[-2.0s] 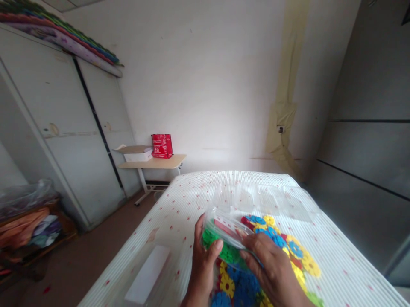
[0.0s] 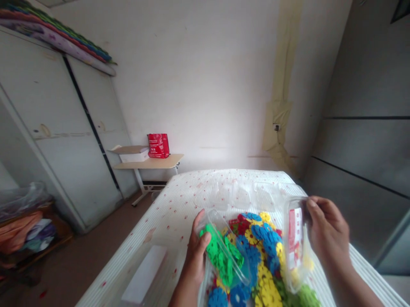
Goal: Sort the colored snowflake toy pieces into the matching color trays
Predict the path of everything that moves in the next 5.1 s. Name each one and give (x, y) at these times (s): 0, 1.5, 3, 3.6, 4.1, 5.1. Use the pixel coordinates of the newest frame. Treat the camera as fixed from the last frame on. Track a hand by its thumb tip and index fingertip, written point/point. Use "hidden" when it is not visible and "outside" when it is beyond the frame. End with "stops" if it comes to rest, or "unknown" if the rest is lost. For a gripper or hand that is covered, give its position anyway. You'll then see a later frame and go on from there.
clear plastic container: (225, 249) (236, 227) (203, 200) (201, 195) stops
clear lid with red and white label: (295, 243) (299, 247) (300, 249) (296, 249) (278, 253) (140, 270)
left hand: (208, 231)/(203, 213) (246, 215)/(234, 188) (198, 208)/(195, 201) (206, 205)/(200, 199) (229, 228)/(231, 228) (125, 276)/(133, 259)
right hand: (308, 202)/(306, 204) (313, 209)/(311, 217) (310, 210)/(308, 215) (306, 210)/(304, 215) (293, 212)/(291, 212) outside

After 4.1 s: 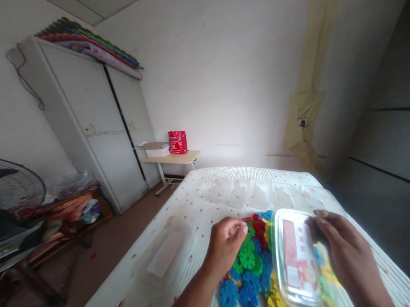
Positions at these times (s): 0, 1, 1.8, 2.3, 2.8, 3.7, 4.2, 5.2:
clear lid with red and white label: (296, 258) (163, 249) stops
pile of colored snowflake toy pieces: (259, 264) (259, 264) (259, 264) (259, 264) (276, 266) (268, 256) (265, 252) (259, 240)
left hand: (242, 225)/(245, 225) (151, 251)/(157, 239) (148, 248)/(155, 241) unknown
right hand: (316, 218)/(314, 217) (166, 292)/(167, 296) (148, 296)/(154, 290) outside/(199, 279) outside/(336, 263) (287, 274)/(282, 238) (281, 254)/(278, 239) (240, 246)/(236, 226)

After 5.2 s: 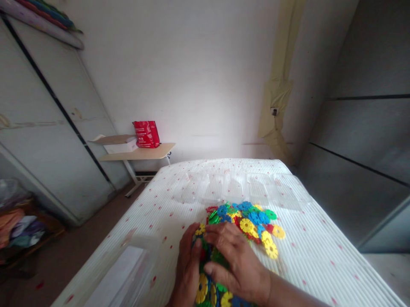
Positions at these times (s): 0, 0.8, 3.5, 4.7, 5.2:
pile of colored snowflake toy pieces: (232, 247) (224, 253) (217, 260) (211, 252) (213, 250)
left hand: (196, 240)/(196, 226) (221, 242)/(210, 210) (215, 293)/(226, 274) outside/(189, 278) outside/(199, 264)
right hand: (208, 266)/(204, 239) (231, 229)/(230, 211) outside/(235, 272) outside/(243, 268) outside

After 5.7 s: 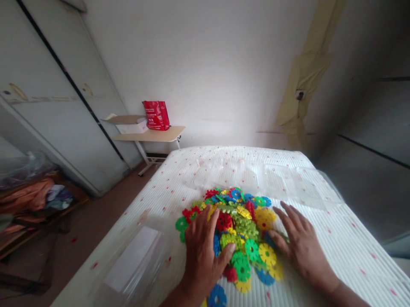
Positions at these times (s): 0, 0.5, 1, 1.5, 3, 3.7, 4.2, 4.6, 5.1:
pile of colored snowflake toy pieces: (232, 236) (230, 242) (229, 247) (229, 245) (227, 248) (229, 248) (237, 257) (233, 248) (231, 244)
left hand: (225, 241)/(217, 212) (222, 227)/(207, 205) (226, 222)/(213, 201) (225, 223)/(206, 196) (211, 196)/(204, 193) (225, 211)/(222, 194) (244, 244)/(244, 231) (214, 198)/(216, 195) (218, 195)/(215, 189)
right hand: (271, 232)/(273, 210) (243, 225)/(245, 202) (236, 221)/(239, 201) (237, 224)/(235, 195) (231, 203)/(239, 192) (238, 223)/(232, 199) (271, 243)/(262, 231) (243, 205)/(238, 199) (230, 201)/(230, 193)

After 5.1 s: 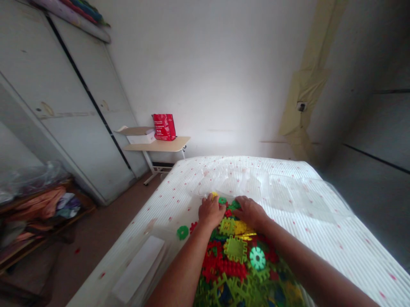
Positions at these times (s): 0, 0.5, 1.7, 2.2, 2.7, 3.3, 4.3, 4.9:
clear lid with red and white label: (139, 268) (139, 268) (139, 268) (139, 268) (139, 268) (139, 268) (145, 241) (162, 212)
stack of clear lids with white labels: (141, 275) (141, 275) (141, 275) (141, 275) (141, 275) (141, 275) (148, 248) (162, 219)
pile of colored snowflake toy pieces: (237, 258) (238, 257) (247, 266) (240, 263) (241, 264) (247, 251) (243, 246) (243, 246)
left hand: (223, 205)/(221, 199) (225, 209)/(228, 208) (246, 238)/(256, 226) outside/(239, 285) unknown
right hand: (236, 211)/(235, 203) (236, 217)/(232, 206) (265, 251)/(255, 234) outside/(282, 288) outside outside/(264, 275) outside/(269, 285) outside/(270, 287)

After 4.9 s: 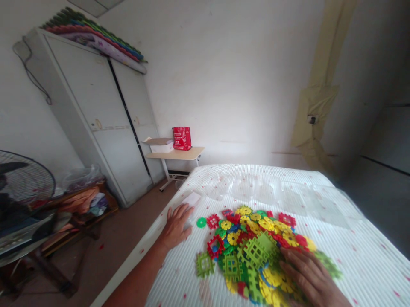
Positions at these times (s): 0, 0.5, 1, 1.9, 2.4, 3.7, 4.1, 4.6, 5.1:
left hand: (188, 226)/(194, 210) (196, 228)/(199, 214) (218, 234)/(217, 218) (231, 203)/(233, 194) (237, 198)/(234, 192) (221, 240)/(222, 230) (227, 241)/(228, 230) (227, 242)/(231, 236) (226, 239)/(229, 236)
right hand: (292, 304)/(281, 267) (297, 305)/(284, 268) (316, 303)/(307, 281) (294, 208)/(289, 201) (270, 202)/(275, 201) (331, 243)/(324, 240) (316, 244)/(314, 247) (309, 248)/(300, 250) (322, 241)/(312, 244)

